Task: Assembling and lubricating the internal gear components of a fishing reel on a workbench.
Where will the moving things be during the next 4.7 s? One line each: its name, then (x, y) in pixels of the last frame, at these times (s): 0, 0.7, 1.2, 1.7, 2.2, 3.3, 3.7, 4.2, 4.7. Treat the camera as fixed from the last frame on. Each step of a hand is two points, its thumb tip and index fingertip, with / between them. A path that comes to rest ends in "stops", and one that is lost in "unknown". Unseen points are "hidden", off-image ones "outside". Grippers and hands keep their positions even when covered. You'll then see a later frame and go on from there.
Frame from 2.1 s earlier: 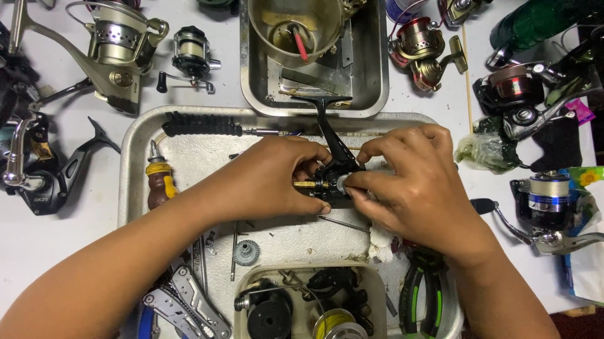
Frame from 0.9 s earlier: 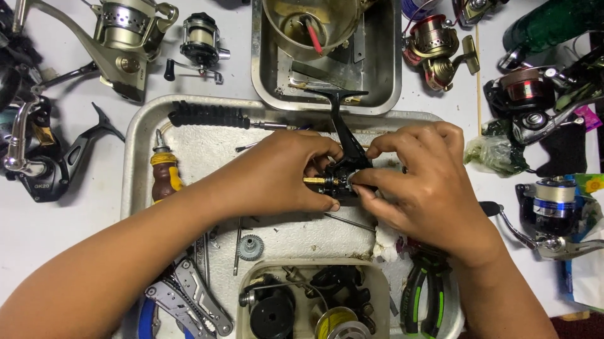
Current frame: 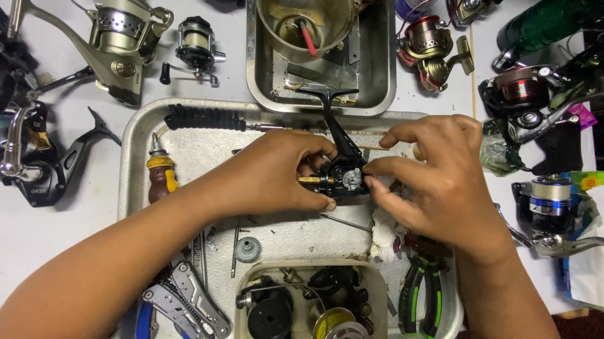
black fishing reel body: (344, 169) (346, 170) (344, 164) (346, 164) (343, 160) (343, 158) (339, 144) (274, 117) (208, 132)
left hand: (330, 208)/(340, 157) (331, 211)/(338, 160) (327, 202)/(335, 150) (332, 200)/(336, 153) (327, 197)/(329, 151) (328, 195)/(331, 144) (326, 184)/(327, 126) (265, 170)/(256, 90) (209, 190)/(188, 107)
right hand: (365, 182)/(373, 172) (360, 190)/(368, 179) (403, 172)/(408, 157) (388, 231)/(387, 219) (394, 232)/(409, 229) (396, 238)/(378, 225) (418, 224)/(399, 222) (401, 202)/(403, 176) (313, 242)/(294, 224)

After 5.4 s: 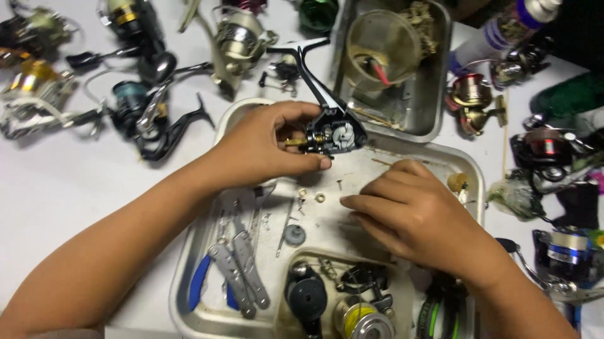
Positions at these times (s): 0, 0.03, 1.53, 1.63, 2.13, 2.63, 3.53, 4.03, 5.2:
black fishing reel body: (334, 127) (341, 129) (356, 131) (356, 143) (365, 162) (366, 162) stops
gray drive gear with shaft: (294, 234) (294, 234) (399, 199) (432, 188) (447, 186) (441, 187) (427, 171) (405, 158) (390, 147)
left hand: (329, 164)/(323, 111) (338, 164)/(331, 112) (350, 163)/(345, 114) (348, 172)/(348, 124) (360, 187)/(368, 145) (361, 186)/(369, 145) (437, 190)/(453, 146) (413, 176)/(422, 140) (399, 162)/(404, 129)
right hand: (353, 213)/(348, 202) (363, 212)/(357, 200) (409, 204)/(409, 197) (445, 193)/(449, 188) (462, 188)/(468, 188) (458, 190)/(463, 187) (440, 178)/(445, 168) (464, 177)/(466, 166) (469, 220)/(464, 224)

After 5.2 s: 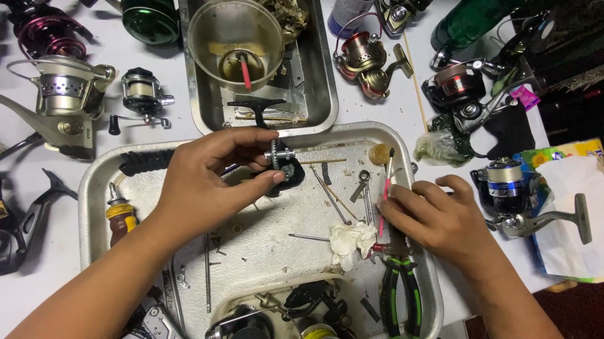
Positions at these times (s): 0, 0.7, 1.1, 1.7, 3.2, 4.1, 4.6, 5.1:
gray drive gear with shaft: (277, 155) (282, 162) (281, 162) (282, 163) (291, 180) (288, 180) (287, 178) (277, 164)
red-handled grease brush: (385, 193) (426, 158) (424, 156) (444, 149) (378, 176) (368, 203) (368, 209) (441, 154)
left hand: (279, 178)/(274, 138) (284, 186)/(281, 145) (283, 187)/(280, 145) (283, 187)/(280, 144) (287, 200)/(295, 169) (290, 203)/(291, 166) (291, 202)/(291, 164) (279, 185)/(279, 147)
right hand: (391, 199)/(387, 205) (413, 156)/(416, 159) (411, 155)/(416, 156) (438, 150)/(450, 145) (375, 180)/(387, 168) (355, 202)/(368, 195) (355, 204)/(368, 202) (425, 149)/(435, 145)

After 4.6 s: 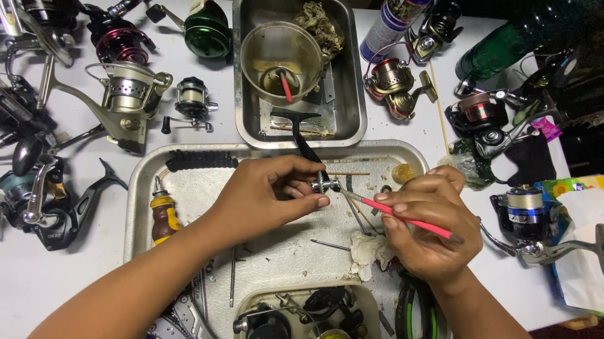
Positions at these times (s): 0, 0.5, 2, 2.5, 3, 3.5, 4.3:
gray drive gear with shaft: (322, 184) (313, 170) (314, 167) (321, 178) (331, 185) stops
red-handled grease brush: (401, 215) (467, 172) (473, 158) (452, 159) (411, 163) stops
left hand: (324, 205)/(325, 171) (313, 189)/(315, 154) (312, 186)/(308, 154) (317, 197)/(321, 168) (315, 208)/(328, 186) stops
right hand: (385, 211)/(399, 210) (452, 167)/(462, 165) (469, 157)/(480, 151) (447, 161)/(458, 150) (410, 164)/(415, 152) (409, 163)/(417, 151) (406, 166)/(412, 155)

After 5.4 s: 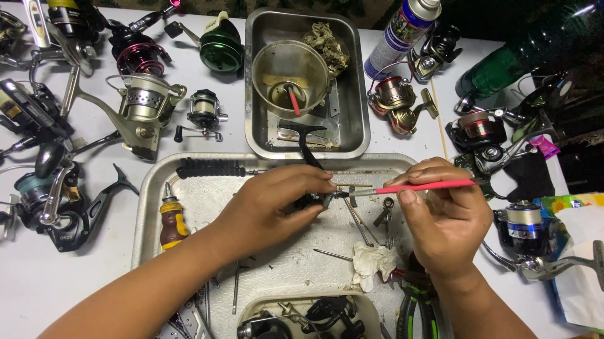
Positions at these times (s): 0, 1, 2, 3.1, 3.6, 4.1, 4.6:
gray drive gear with shaft: (329, 195) (318, 180) (321, 183) (321, 181) (317, 173) (313, 176) (317, 180)
red-handled grease brush: (411, 188) (415, 192) (397, 192) (399, 190) (420, 183) (406, 189) (403, 186)
left hand: (323, 215)/(330, 190) (316, 184)/(314, 175) (317, 182)/(317, 187) (320, 190)/(318, 180) (309, 181)/(320, 166) (299, 166)/(326, 179) (303, 172)/(328, 183)
right hand: (408, 191)/(415, 181) (414, 194)/(428, 190) (391, 195)/(402, 190) (393, 193)/(403, 189) (422, 187)/(434, 182) (401, 194)/(412, 185) (400, 190)/(410, 185)

